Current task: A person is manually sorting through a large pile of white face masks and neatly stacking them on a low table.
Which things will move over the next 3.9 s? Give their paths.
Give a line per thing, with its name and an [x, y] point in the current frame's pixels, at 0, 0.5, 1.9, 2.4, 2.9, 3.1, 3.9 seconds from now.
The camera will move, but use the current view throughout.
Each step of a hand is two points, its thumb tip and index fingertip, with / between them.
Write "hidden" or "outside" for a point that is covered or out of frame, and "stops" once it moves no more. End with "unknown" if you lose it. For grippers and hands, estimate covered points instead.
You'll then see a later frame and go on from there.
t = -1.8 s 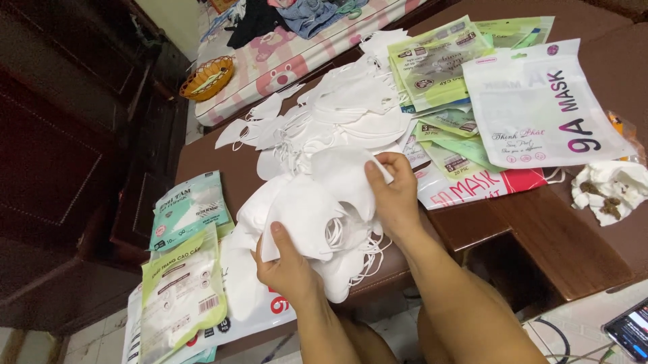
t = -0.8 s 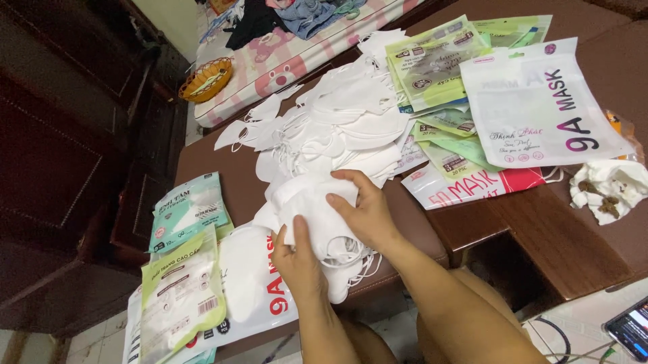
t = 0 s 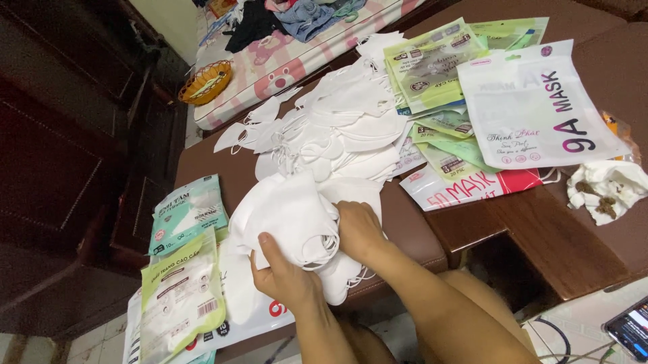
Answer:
stack of white face masks: [286, 220] [284, 221] [296, 219] [296, 219] [309, 215] [308, 217] [285, 217]
white face mask: [352, 197] [352, 201] [355, 181] [366, 171] [319, 204] hidden hidden
left hand: [260, 240]/[263, 228] [258, 240]/[262, 231] [279, 228]/[286, 230] [279, 229]/[283, 230] [297, 226]/[300, 224] [292, 224]/[294, 219] [267, 227]/[258, 218]
right hand: [332, 224]/[338, 221] [365, 182]/[368, 168] [384, 164]/[384, 158] [404, 157]/[397, 153] [348, 186]/[350, 179] [351, 182]/[350, 179] [360, 180]/[359, 180]

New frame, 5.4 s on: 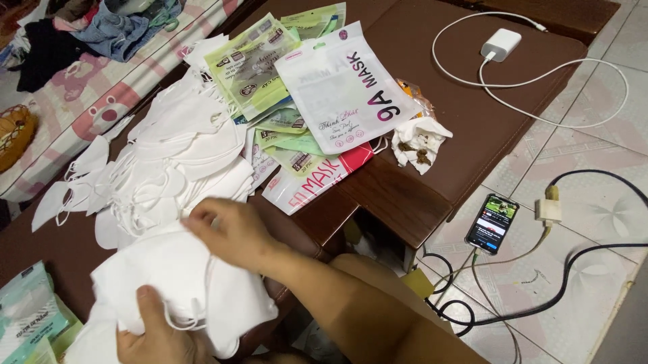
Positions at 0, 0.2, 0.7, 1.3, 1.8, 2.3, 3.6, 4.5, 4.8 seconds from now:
stack of white face masks: [167, 283] [164, 273] [215, 239] [126, 308] [128, 310] [159, 295] [188, 280] [156, 287] [134, 302]
white face mask: hidden hidden hidden [235, 268] [235, 268] [212, 209] [192, 275] hidden hidden
left hand: [143, 296]/[141, 287] [154, 286]/[140, 299] [286, 267]/[231, 238] [102, 344]/[93, 339] [96, 345]/[97, 331] [145, 311]/[65, 341] [182, 298]/[153, 313] [143, 307]/[132, 303] [124, 320]/[113, 318]
right hand: [189, 224]/[193, 225] [241, 167]/[228, 182] [250, 164]/[234, 178] [245, 173]/[243, 176] [228, 256]/[223, 209] [234, 187]/[245, 177] [197, 233]/[207, 222] [215, 201]/[215, 191] [237, 257]/[238, 213]

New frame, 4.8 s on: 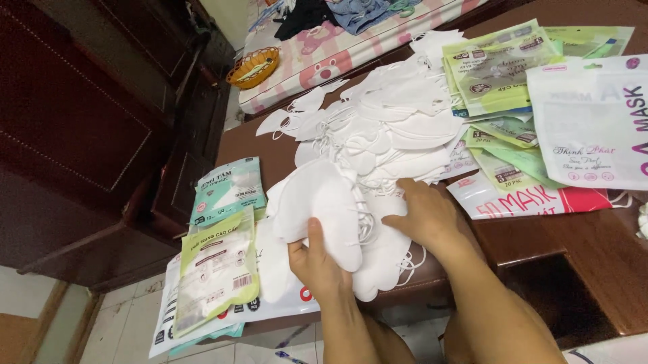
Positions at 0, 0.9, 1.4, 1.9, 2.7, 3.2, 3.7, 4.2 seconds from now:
stack of white face masks: [319, 210] [353, 213] [355, 215] [338, 210] [351, 216] [368, 220] [362, 215] [311, 213]
white face mask: [387, 233] [392, 198] [364, 212] hidden hidden hidden hidden hidden
white face mask: hidden hidden hidden [397, 214] [413, 193] [376, 215] hidden hidden
left hand: [311, 218]/[301, 214] [354, 212]/[342, 204] [354, 215]/[339, 207] [333, 214]/[318, 209] [350, 218]/[331, 208] [338, 213]/[346, 205] [349, 210]/[319, 200] [308, 223]/[284, 224]
right hand: [390, 219]/[403, 185] [423, 158]/[428, 157] [410, 170]/[412, 170] [391, 213]/[397, 194] [443, 156]/[442, 157] [390, 190]/[397, 184] [407, 173]/[409, 169] [377, 216]/[391, 190]

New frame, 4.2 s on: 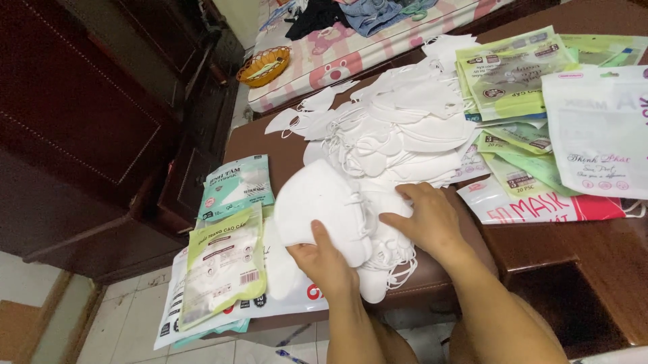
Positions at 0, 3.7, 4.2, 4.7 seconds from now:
white face mask: [390, 217] [390, 217] [390, 217] [395, 192]
right hand: [387, 218]/[402, 192] [372, 217]/[369, 202] [372, 213]/[380, 188] [384, 189]/[384, 183]

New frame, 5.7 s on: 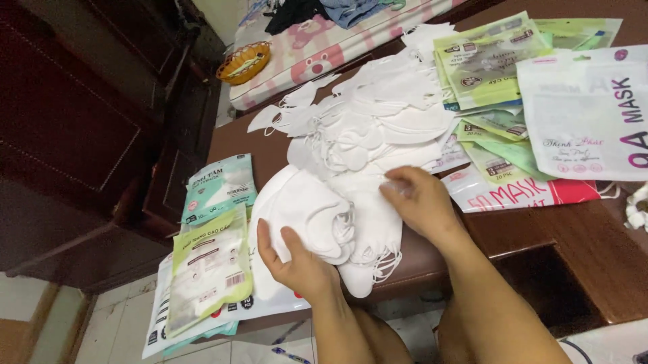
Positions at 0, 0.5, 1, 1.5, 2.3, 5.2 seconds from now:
stack of white face masks: [304, 215] [305, 214] [328, 216] [340, 217] [320, 215] [316, 217]
white face mask: [373, 212] [371, 213] [372, 195] [346, 210] hidden hidden
white face mask: hidden hidden hidden hidden [372, 207] [372, 160]
left hand: [287, 228]/[263, 220] [290, 232]/[281, 221] [311, 224]/[310, 211] [324, 219]/[320, 210] [305, 225]/[275, 214] [298, 227]/[288, 212]
right hand: [385, 194]/[389, 177] [381, 201]/[382, 193] [398, 176]/[396, 168] [380, 187]/[380, 182] [383, 219]/[380, 201] [404, 160]/[408, 148]

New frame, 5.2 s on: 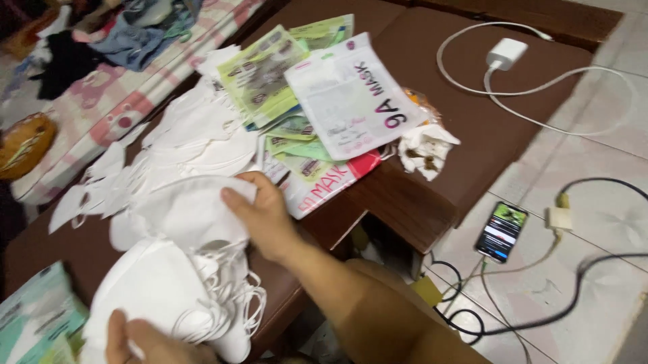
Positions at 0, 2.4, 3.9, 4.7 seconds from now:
stack of white face masks: [157, 298] [163, 299] [211, 286] [146, 298]
white face mask: hidden [206, 249] [215, 261] hidden
left hand: [134, 324]/[113, 314] [141, 316]/[146, 327] [172, 310]/[141, 298] [144, 325]/[114, 311]
right hand: [227, 197]/[229, 182] [218, 239]/[214, 225] [241, 216]/[241, 190] [208, 268]/[211, 230]

